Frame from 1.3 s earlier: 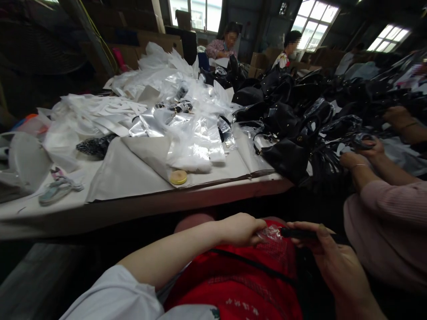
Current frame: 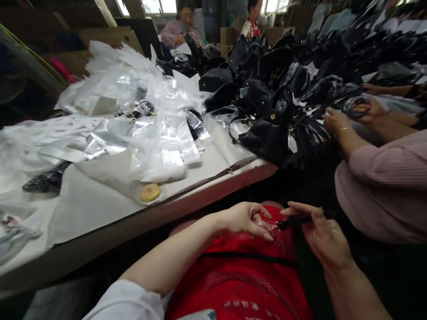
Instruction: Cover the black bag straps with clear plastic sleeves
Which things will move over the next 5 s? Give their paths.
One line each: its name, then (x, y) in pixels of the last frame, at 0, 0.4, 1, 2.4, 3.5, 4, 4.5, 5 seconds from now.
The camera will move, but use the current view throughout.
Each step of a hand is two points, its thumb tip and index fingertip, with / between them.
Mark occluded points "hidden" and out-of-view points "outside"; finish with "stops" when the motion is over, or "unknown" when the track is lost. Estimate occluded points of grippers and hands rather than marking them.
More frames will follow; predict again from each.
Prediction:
black bag strap with gold buckle: (308, 218) (312, 214) (307, 213) (296, 221) (295, 226) (305, 242) (315, 236) (295, 239)
clear plastic sleeve: (266, 225) (274, 224) (269, 217) (273, 232) hidden (248, 245) (255, 238) (276, 243)
left hand: (275, 243)/(272, 223) (280, 243)/(272, 223) (283, 238)/(274, 219) (276, 219)/(274, 239) (287, 222)/(279, 233) (262, 216)/(261, 240) (261, 220)/(256, 237) (283, 228)/(279, 244)
right hand: (316, 209)/(294, 206) (335, 203)/(308, 197) (318, 203)/(296, 199) (310, 211)/(282, 204) unknown

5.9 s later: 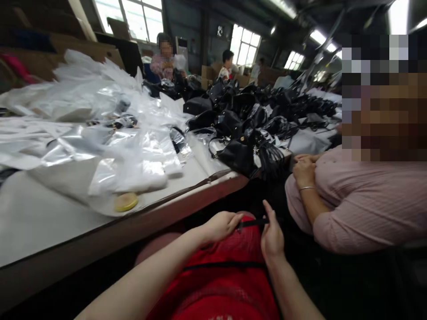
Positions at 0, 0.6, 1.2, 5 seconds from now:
black bag strap with gold buckle: (254, 222) (244, 224) (244, 221) (209, 264)
clear plastic sleeve: (240, 228) (240, 231) (233, 226) (200, 266)
left hand: (246, 217)/(242, 233) (245, 217)/(238, 233) (240, 213)/(231, 229) unknown
right hand: (268, 214)/(259, 203) (254, 217)/(245, 206) (257, 209)/(244, 200) (214, 271)/(209, 270)

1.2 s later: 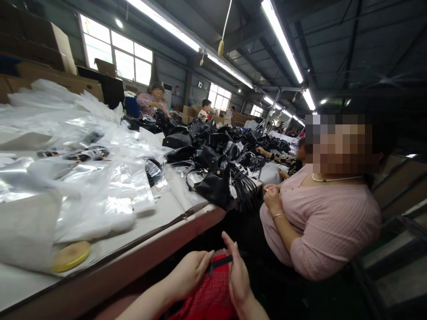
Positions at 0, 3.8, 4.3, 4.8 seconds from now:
black bag strap with gold buckle: (222, 261) outside hidden hidden
clear plastic sleeve: (209, 269) outside hidden hidden
black bag strap with gold buckle: hidden hidden (184, 294) (218, 296)
right hand: (234, 245)/(222, 236) outside unknown

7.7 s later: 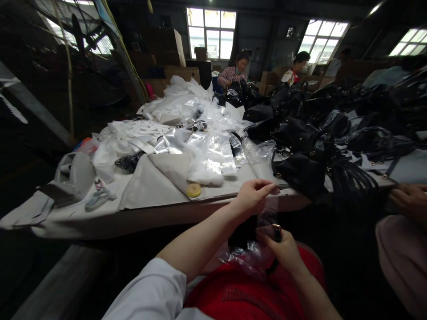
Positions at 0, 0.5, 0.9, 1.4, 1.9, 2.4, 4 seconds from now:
black bag strap with gold buckle: (276, 234) (306, 210) (308, 190) (334, 213) (317, 223) (294, 234) hidden
clear plastic sleeve: (266, 222) (285, 203) (285, 206) (272, 224) (270, 234) (261, 238) (267, 251)
left hand: (280, 186)/(278, 190) (285, 180)/(276, 197) (313, 160)/(292, 163) (293, 219)/(271, 212) (292, 226)/(286, 227) (287, 229)/(270, 225) (271, 267)/(267, 262)
right hand: (257, 234)/(257, 232) (278, 207)/(276, 204) (286, 191)/(283, 182) (312, 205)/(302, 197) (288, 220)/(288, 220) (266, 233)/(264, 231) unknown

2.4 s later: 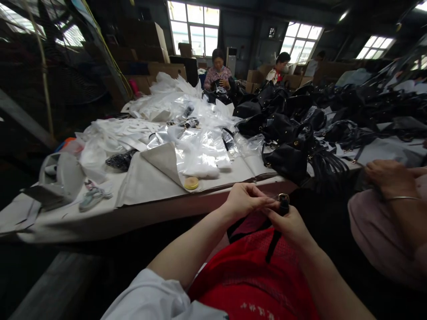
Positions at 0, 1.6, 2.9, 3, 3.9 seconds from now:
black bag strap with gold buckle: (283, 207) hidden (304, 193) (302, 195) (295, 206)
clear plastic sleeve: (257, 213) (262, 226) (280, 217) (279, 215) (272, 213)
left hand: (277, 202)/(263, 202) (266, 236)/(263, 235) (285, 230)/(277, 228) (283, 226)/(276, 225) (277, 226)/(272, 224)

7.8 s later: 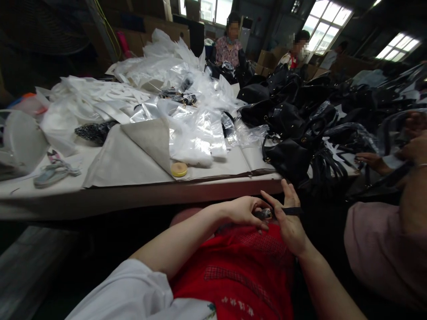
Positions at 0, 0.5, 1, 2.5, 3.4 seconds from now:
black bag strap with gold buckle: (275, 212) (281, 202) (282, 194) (346, 135) outside
clear plastic sleeve: (263, 216) (265, 204) hidden (259, 208) (283, 197)
left hand: (274, 236)/(273, 220) (273, 196)/(265, 211) unknown
right hand: (275, 207)/(262, 194) (295, 192)/(277, 180) (288, 184)/(274, 172) (380, 99)/(361, 97) outside/(416, 43)

